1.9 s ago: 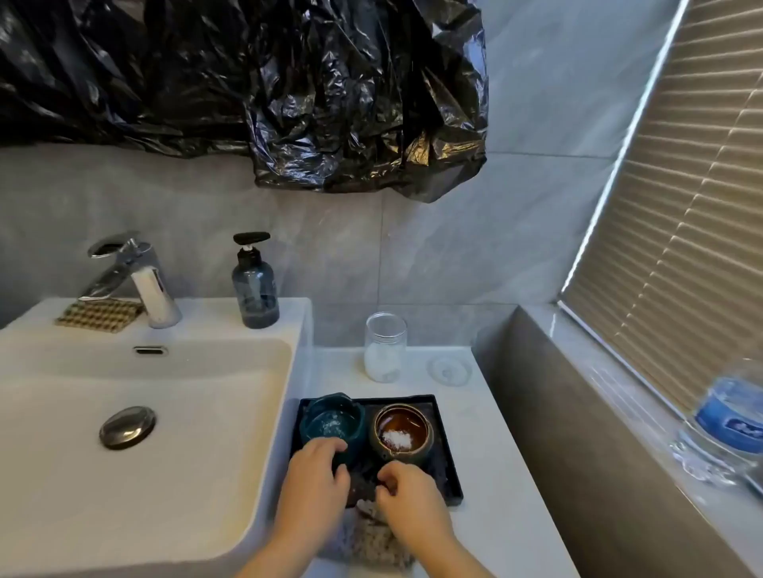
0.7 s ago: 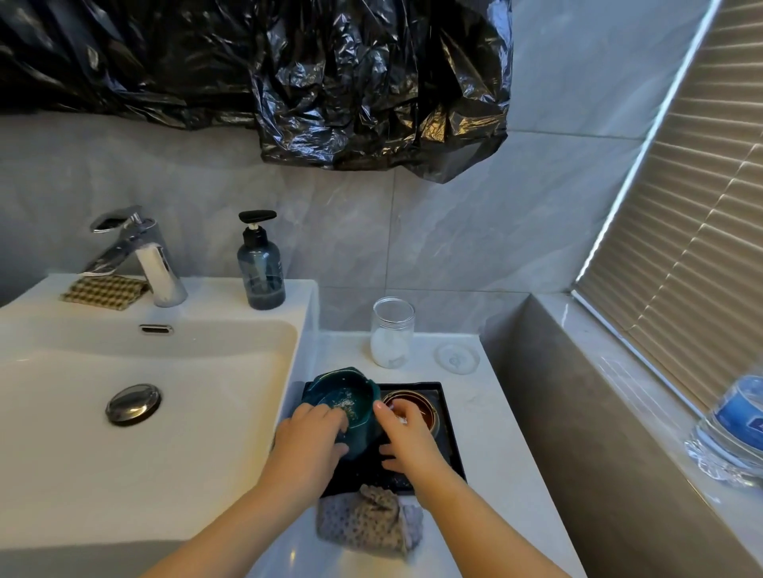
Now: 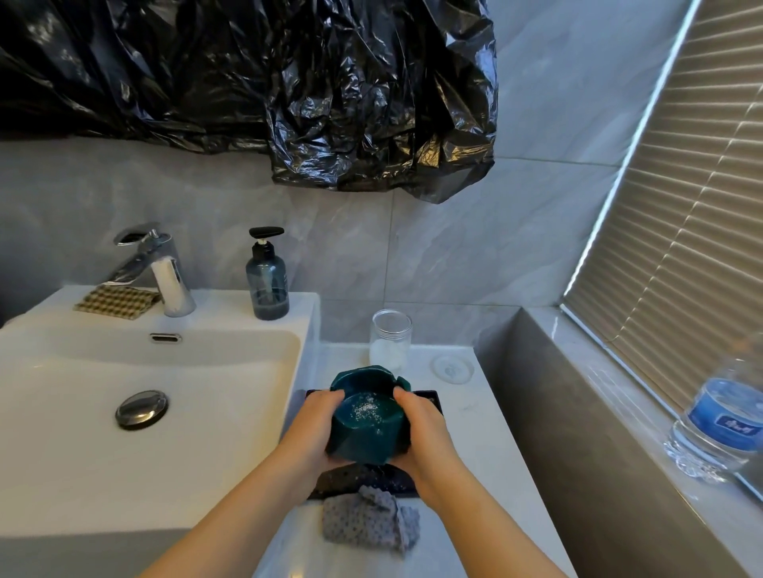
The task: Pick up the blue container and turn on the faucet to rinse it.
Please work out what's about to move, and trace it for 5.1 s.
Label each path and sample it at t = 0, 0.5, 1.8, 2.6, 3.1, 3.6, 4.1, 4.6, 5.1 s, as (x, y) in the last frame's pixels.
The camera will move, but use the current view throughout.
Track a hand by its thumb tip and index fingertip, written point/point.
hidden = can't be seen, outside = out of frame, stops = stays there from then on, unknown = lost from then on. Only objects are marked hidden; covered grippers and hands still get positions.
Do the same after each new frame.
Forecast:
teal faceted ceramic container: (368, 417) (306, 401) (101, 336) (95, 344) (94, 346) (95, 350) (116, 359) (118, 361) (103, 377)
grey dotted cleaning cloth: (371, 520) (345, 517) (104, 294) (109, 299) (110, 300) (152, 329) (153, 350) (143, 358) (123, 341)
chrome faucet lever: (136, 235) (136, 235) (135, 228) (141, 228) (145, 228) (153, 229) stops
left hand: (343, 391)/(346, 395) (271, 386)/(293, 378) (76, 317)/(87, 316) (67, 323)/(77, 323) (65, 324)/(80, 326) (67, 330)/(77, 327) (99, 342)/(99, 336) (103, 346)/(119, 346) (116, 348)/(113, 344)
right hand: (393, 390)/(380, 392) (371, 492)/(365, 481) (125, 246)/(135, 227) (124, 228)/(136, 220) (123, 227)/(135, 220) (191, 284)/(203, 277) (175, 342)/(181, 332) (167, 337)/(164, 335) (117, 354)/(121, 359)

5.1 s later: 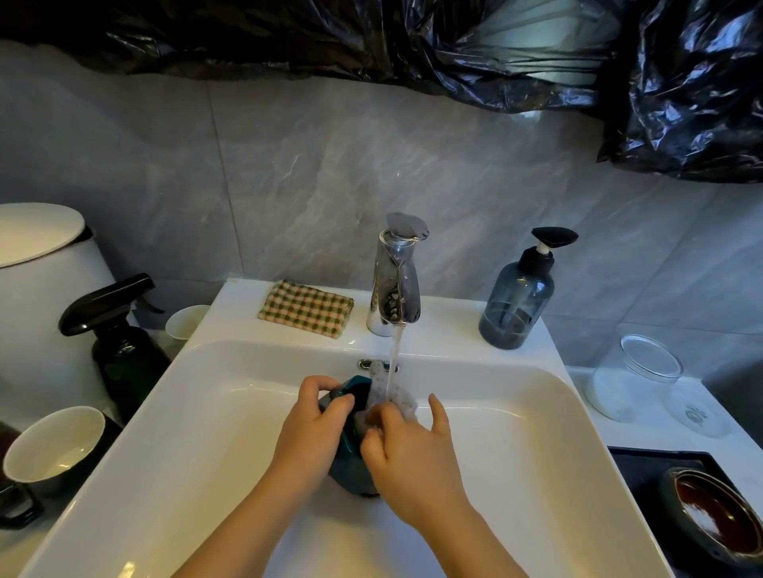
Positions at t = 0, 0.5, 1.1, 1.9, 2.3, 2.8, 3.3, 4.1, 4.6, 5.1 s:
teal faceted ceramic container: (352, 439) (356, 449) (361, 444) (354, 439) (355, 443) (352, 448) (360, 440) (352, 452) (364, 457) (396, 435)
grey dotted cleaning cloth: (387, 396) (409, 418) (404, 411) (392, 417) (403, 422) (402, 419) (404, 427) (399, 413) (384, 457) (422, 492)
left hand: (350, 391)/(346, 386) (359, 397)/(357, 396) (358, 397)/(357, 398) (347, 391)/(347, 391) (357, 405)/(357, 407) (356, 405)/(356, 406) (349, 401)/(350, 407) (354, 403)/(353, 408) (363, 418)/(376, 435) (378, 375)/(395, 382)
right hand: (371, 410)/(361, 408) (359, 430)/(350, 433) (332, 438)/(346, 429) (343, 476)/(351, 437) (317, 475)/(341, 417) (333, 484)/(338, 429) (325, 479)/(329, 438) (338, 497)/(341, 428) (335, 475)/(364, 459) (392, 391)/(393, 415)

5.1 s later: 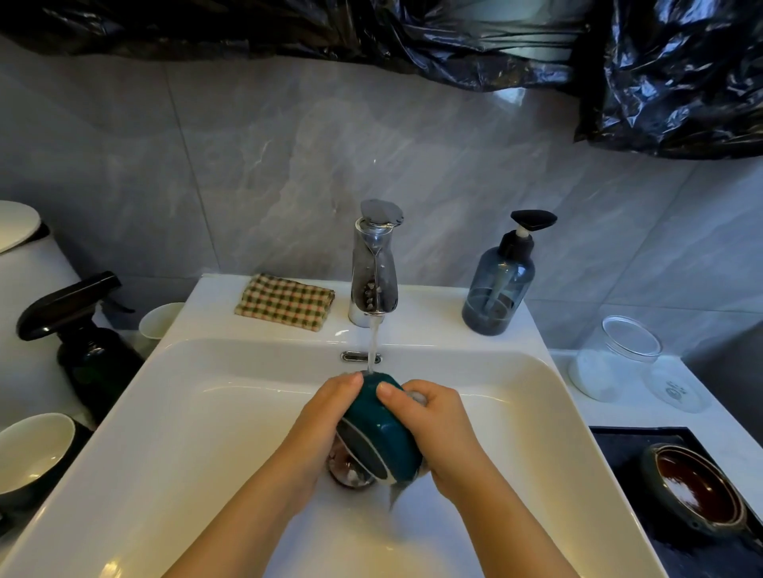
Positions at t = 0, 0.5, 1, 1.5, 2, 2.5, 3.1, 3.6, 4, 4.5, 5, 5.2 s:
teal faceted ceramic container: (378, 427) (376, 412) (359, 408) (347, 436) (361, 414) (355, 430) (380, 412) (367, 420) (362, 419) (368, 439) (365, 433) (359, 436)
grey dotted cleaning cloth: (405, 483) (391, 476) (393, 358) (348, 397) (382, 370) (363, 394) (397, 462) (393, 374) (382, 385) (384, 385) (383, 378) (377, 384)
left hand: (358, 367)/(377, 373) (347, 356)/(391, 387) (317, 356)/(349, 368) (322, 368)/(342, 391) (339, 357)/(348, 394) (345, 364)/(342, 405) (380, 395)/(370, 410) (340, 376)/(353, 365) (346, 374)/(355, 364) (358, 398)/(361, 377) (354, 393)/(356, 374) (346, 396)/(350, 375)
right hand: (373, 383)/(375, 407) (401, 366)/(376, 378) (403, 355)/(397, 367) (351, 377)/(320, 367) (383, 352)/(366, 331) (369, 373)/(356, 377) (387, 380)/(373, 380) (401, 342)/(368, 338) (384, 382)/(394, 399) (387, 394)/(370, 372) (380, 391)/(379, 349) (378, 397)/(364, 359)

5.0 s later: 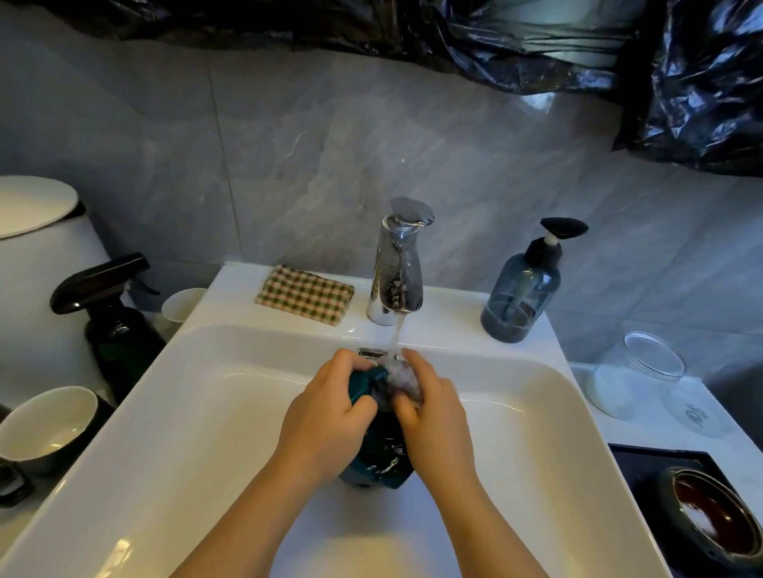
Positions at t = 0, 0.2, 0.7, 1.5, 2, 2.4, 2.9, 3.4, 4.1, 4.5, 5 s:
teal faceted ceramic container: (379, 430) (373, 433) (378, 425) (385, 426) (375, 394) (386, 439) (384, 437) (385, 432) (389, 437) (382, 400) (384, 430)
grey dotted cleaning cloth: (399, 377) (394, 382) (408, 390) (400, 376) (411, 394) (391, 386) (389, 385) (397, 383) (398, 394) (405, 408) (410, 401)
left hand: (371, 390)/(374, 371) (362, 392)/(367, 371) (366, 391)/(366, 365) (374, 404)/(384, 376) (361, 389)/(364, 349) (381, 405)/(389, 384) (379, 409)/(391, 381) (377, 398)/(381, 369) (386, 414)/(399, 384) (373, 398)/(372, 358) (387, 383)/(374, 363)
right hand: (396, 390)/(397, 348) (394, 395)/(382, 357) (401, 411)/(393, 388) (407, 404)/(396, 354) (386, 421)/(385, 391) (398, 392)/(385, 366) (387, 393)/(379, 358) (399, 390)/(377, 360) (398, 388)/(383, 357) (406, 410)/(399, 396) (411, 396)/(399, 380)

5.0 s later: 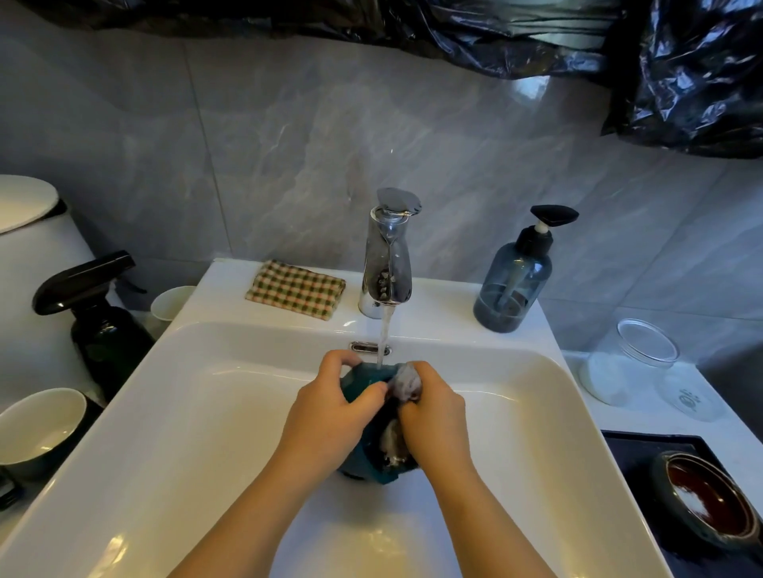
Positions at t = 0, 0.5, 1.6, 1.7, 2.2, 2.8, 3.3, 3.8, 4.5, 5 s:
teal faceted ceramic container: (377, 423) (376, 436) (367, 392) (375, 396) (373, 414) (385, 417) (377, 434) (347, 412) (361, 399) (363, 397)
grey dotted cleaning cloth: (403, 393) (394, 395) (385, 415) (390, 413) (397, 403) (406, 403) (399, 402) (365, 395) (354, 404) (353, 400)
left hand: (379, 376)/(365, 356) (379, 395)/(374, 372) (355, 378)/(343, 352) (362, 385)/(353, 356) (363, 384)/(357, 359) (388, 378)/(386, 357) (387, 385)/(388, 379) (348, 356)/(346, 362) stops
right hand: (404, 388)/(392, 373) (390, 389)/(376, 372) (366, 412)/(354, 392) (386, 410)/(376, 394) (405, 401)/(385, 385) (414, 394)/(406, 394) (396, 388)/(379, 365) (353, 402)/(364, 369) (320, 428)/(330, 387) (325, 426)/(334, 388)

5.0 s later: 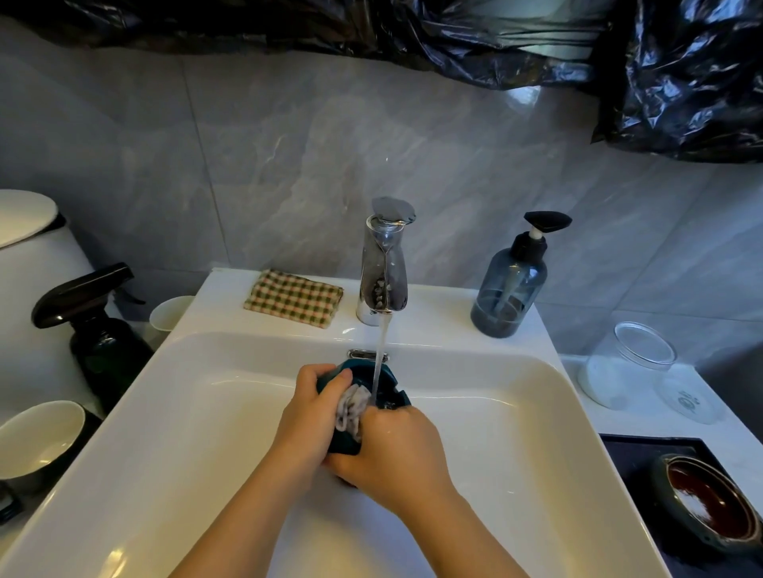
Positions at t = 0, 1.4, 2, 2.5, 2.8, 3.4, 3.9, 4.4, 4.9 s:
teal faceted ceramic container: (361, 405) (365, 414) (365, 428) (357, 405) (369, 434) (371, 429) (376, 428) (373, 417) (371, 400)
grey dotted cleaning cloth: (352, 409) (449, 371) (407, 389) (399, 396) (386, 397) (399, 399) (402, 391) stops
left hand: (346, 365)/(345, 364) (348, 367)/(341, 370) (370, 381)/(354, 378) (351, 366)/(336, 361) (371, 388)/(361, 380) (376, 390)/(363, 376) (380, 391)/(369, 375) (370, 391)/(366, 387) (363, 403)/(351, 394)
right hand: (323, 435)/(332, 396) (434, 351)/(445, 353) (382, 389)/(406, 360) (380, 403)/(396, 366) (383, 376)/(363, 363) (392, 400)/(386, 380) (400, 397)/(384, 367) (405, 386)/(400, 374) (399, 389)/(396, 360)

